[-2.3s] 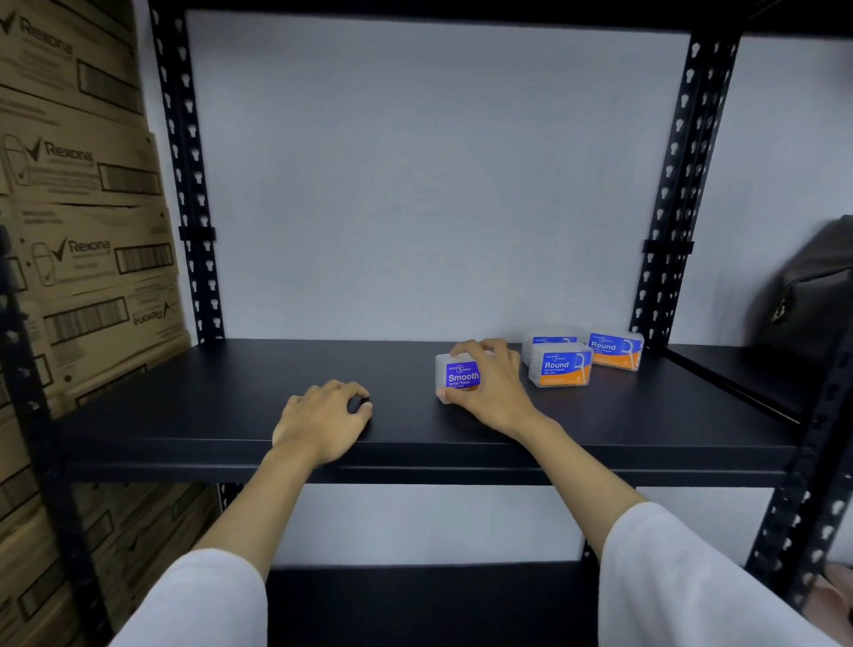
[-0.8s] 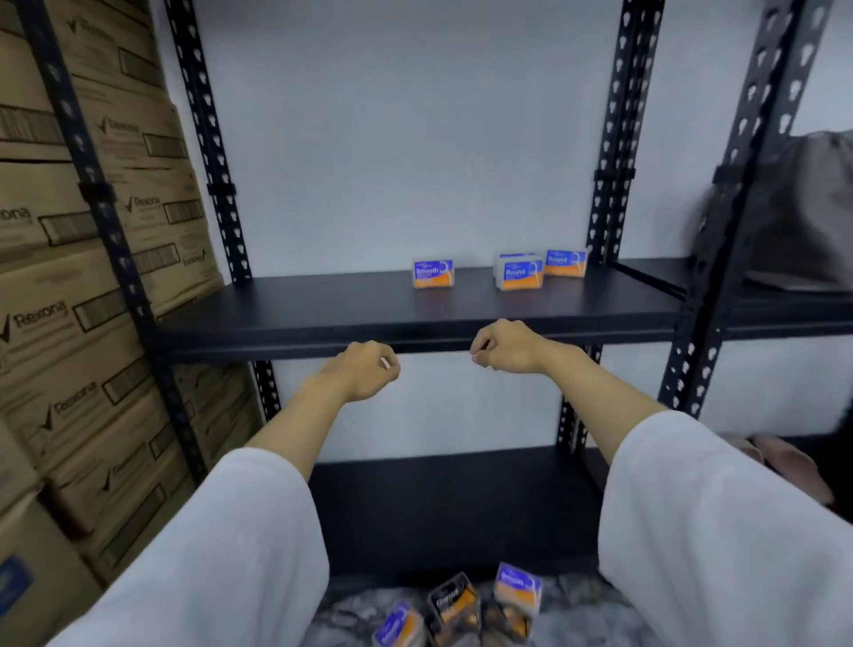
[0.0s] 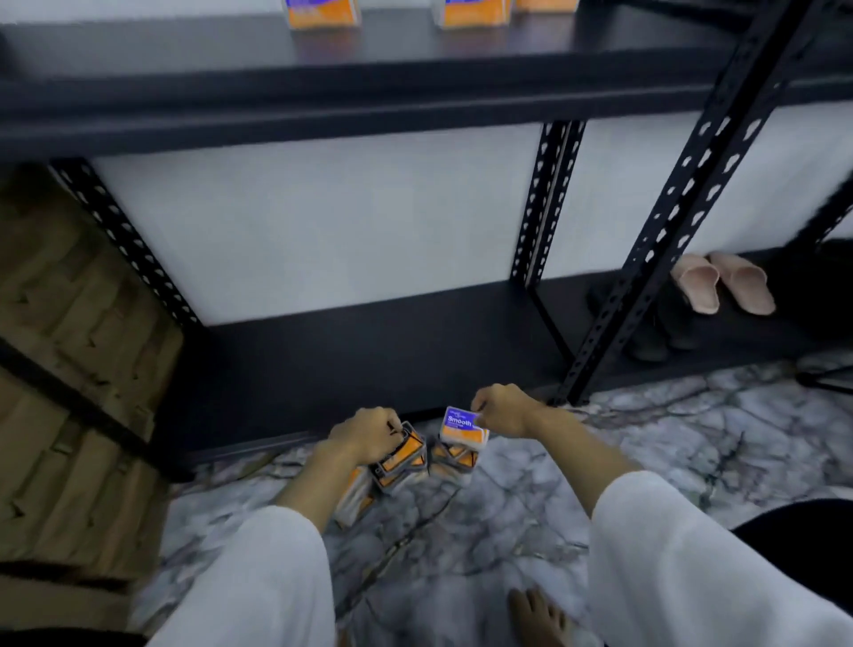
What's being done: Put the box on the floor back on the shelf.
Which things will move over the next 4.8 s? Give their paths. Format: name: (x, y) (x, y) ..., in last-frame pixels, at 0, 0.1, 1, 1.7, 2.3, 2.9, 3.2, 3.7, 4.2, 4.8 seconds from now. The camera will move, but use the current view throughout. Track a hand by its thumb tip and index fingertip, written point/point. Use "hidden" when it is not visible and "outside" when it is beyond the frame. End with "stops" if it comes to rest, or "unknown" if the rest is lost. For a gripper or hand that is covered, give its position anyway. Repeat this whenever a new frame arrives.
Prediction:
purple Smooth floss box: (464, 428) (464, 428) (458, 411) (345, 157) outside outside outside stops
black Charcoal floss box: (403, 448) (403, 448) (397, 423) (215, 183) outside outside outside (21, 0) stops
left hand: (400, 438)/(401, 436) (405, 444)/(402, 431) (399, 437)/(404, 395) (233, 224)/(229, 118) (93, 43)/outside (65, 23)/outside (51, 14)/outside outside (160, 17)/(162, 33) (173, 69)/(183, 85)
right hand: (479, 421)/(476, 414) (478, 431)/(475, 420) (453, 420)/(449, 381) (335, 193)/(308, 95) (290, 23)/outside (281, 12)/outside (290, 12)/outside (296, 9)/outside outside (370, 89)/(366, 93)

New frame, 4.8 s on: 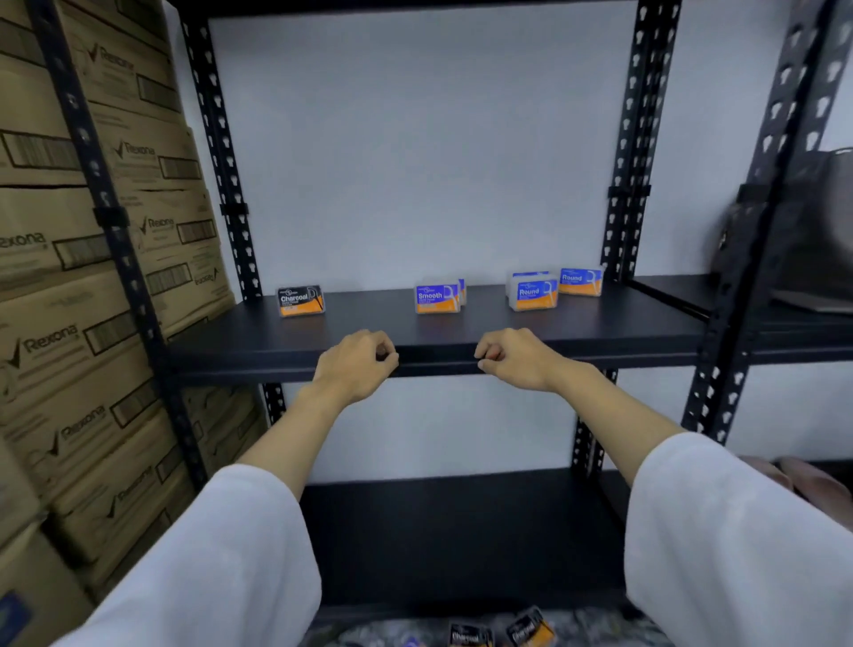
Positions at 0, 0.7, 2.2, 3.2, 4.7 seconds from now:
black Charcoal floss box: (471, 636) (471, 636) (467, 577) (317, 320) (293, 304)
black Charcoal floss box: (530, 628) (530, 628) (524, 573) (410, 315) (351, 295)
left hand: (394, 359)/(393, 362) (454, 585)/(448, 593) (478, 600)/(475, 540) (333, 342)/(323, 284) (298, 305)/(292, 276)
right hand: (483, 368)/(480, 367) (530, 579)/(530, 571) (514, 598)/(512, 553) (387, 336)/(393, 290) (350, 297)/(359, 265)

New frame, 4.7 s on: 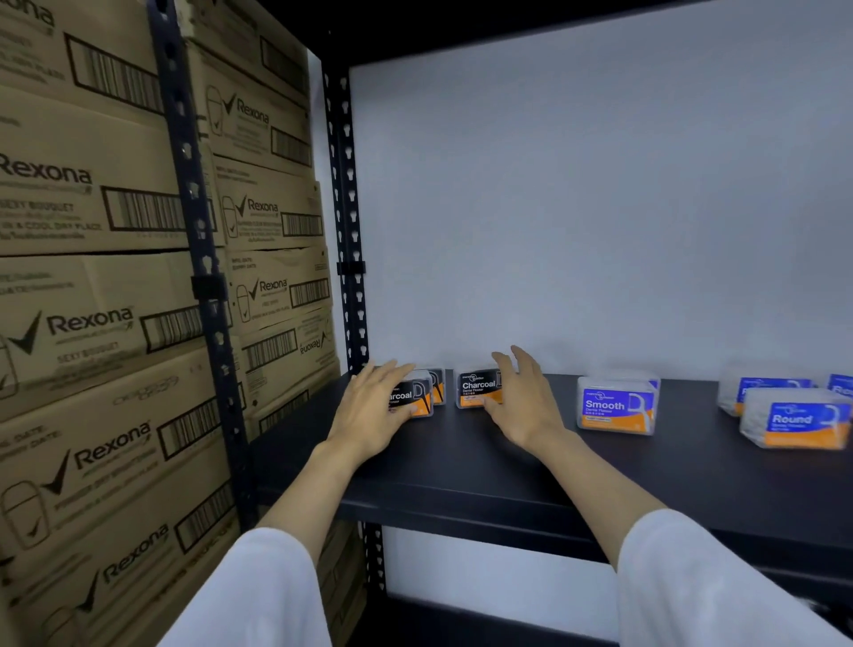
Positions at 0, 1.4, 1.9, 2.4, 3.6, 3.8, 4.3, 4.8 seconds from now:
black Charcoal floss box: outside outside outside outside (423, 507) (395, 454) (398, 426) (410, 411)
black Charcoal floss box: outside outside outside outside (572, 512) (524, 445) (490, 421) (475, 404)
left hand: (415, 402)/(409, 360) outside outside outside (438, 563)/(434, 451) (408, 497)/(404, 405) (400, 441)/(417, 391) (410, 424)/(416, 379)
right hand: (483, 394)/(497, 349) outside outside outside (556, 573)/(547, 443) (513, 493)/(509, 389) (495, 432)/(480, 382) (480, 414)/(471, 371)

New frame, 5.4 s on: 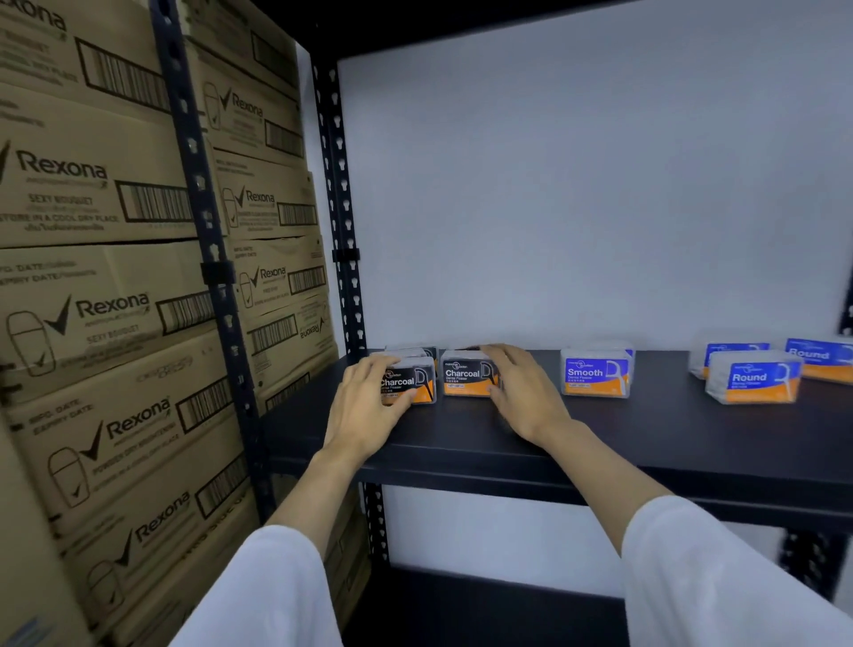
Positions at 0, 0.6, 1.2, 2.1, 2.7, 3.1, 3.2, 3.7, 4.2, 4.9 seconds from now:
purple Smooth floss box: outside outside outside outside outside outside outside (617, 457) (578, 413) (556, 385)
purple Smooth floss box: hidden outside outside outside outside outside outside (783, 473) (703, 412) (665, 384)
left hand: (411, 388)/(398, 356) (485, 535)/(482, 530) outside outside outside outside outside (627, 504)/(617, 407) (590, 430)/(589, 371) (565, 395)/(564, 348)
right hand: (490, 382)/(483, 342) (604, 558)/(596, 544) outside outside outside outside outside (733, 506)/(757, 411) (691, 430)/(706, 374) (654, 396)/(670, 349)

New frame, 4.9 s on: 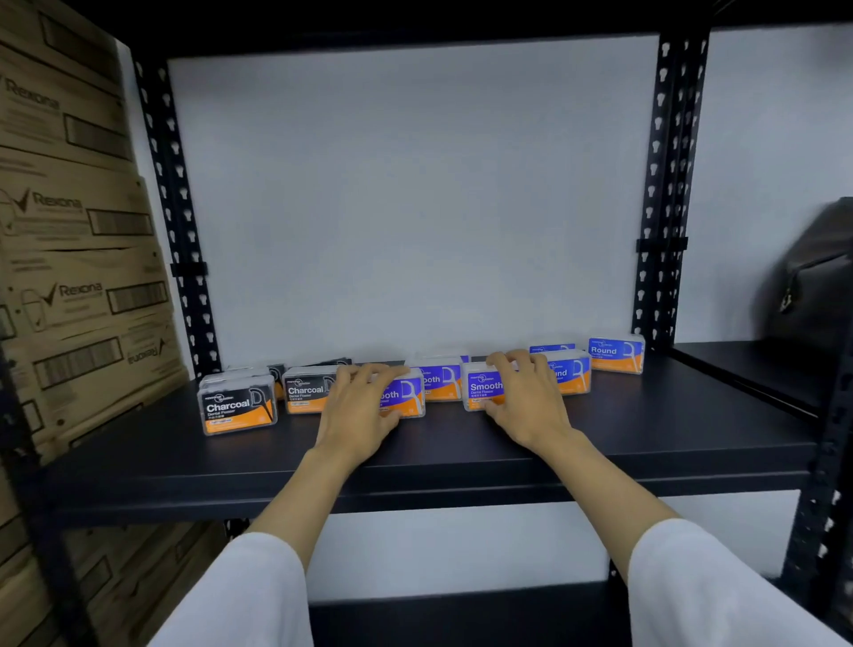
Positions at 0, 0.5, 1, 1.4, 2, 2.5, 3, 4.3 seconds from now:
purple Smooth floss box: outside outside outside outside outside outside outside (503, 468)
blue Round floss box: outside outside outside outside outside outside outside (384, 492)
left hand: (401, 404)/(400, 358) (407, 394)/(394, 358) (391, 449)/(389, 427) outside outside outside outside (402, 528)/(394, 429)
right hand: (478, 397)/(490, 354) (479, 395)/(492, 349) (512, 466)/(514, 451) outside/(549, 638) outside outside outside (490, 521)/(507, 419)

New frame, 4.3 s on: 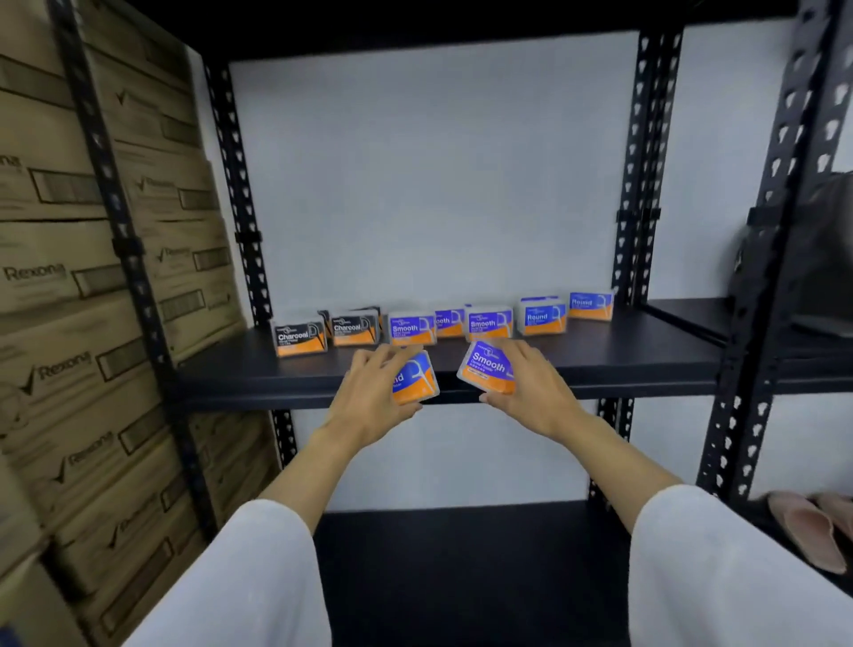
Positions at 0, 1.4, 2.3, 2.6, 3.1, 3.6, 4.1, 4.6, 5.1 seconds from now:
purple Smooth floss box: (489, 367) (454, 333) stops
blue Round floss box: (411, 379) (379, 347) (376, 344) (431, 330) (631, 333) (633, 330) (604, 317) stops
left hand: (422, 400)/(417, 339) (357, 334)/(342, 315) (322, 363)/(327, 356) (364, 361)/(368, 363) (549, 370)/(550, 352) (573, 369)/(564, 340) (574, 368)/(562, 340) (575, 361)/(561, 337) (557, 361)/(555, 358)
right hand: (478, 395)/(492, 335) (443, 329)/(437, 300) (348, 351)/(363, 322) (406, 335)/(413, 305) (604, 337)/(615, 311) (627, 336)/(632, 309) (600, 323)/(605, 298) (599, 321)/(604, 293) (615, 346)/(611, 333)

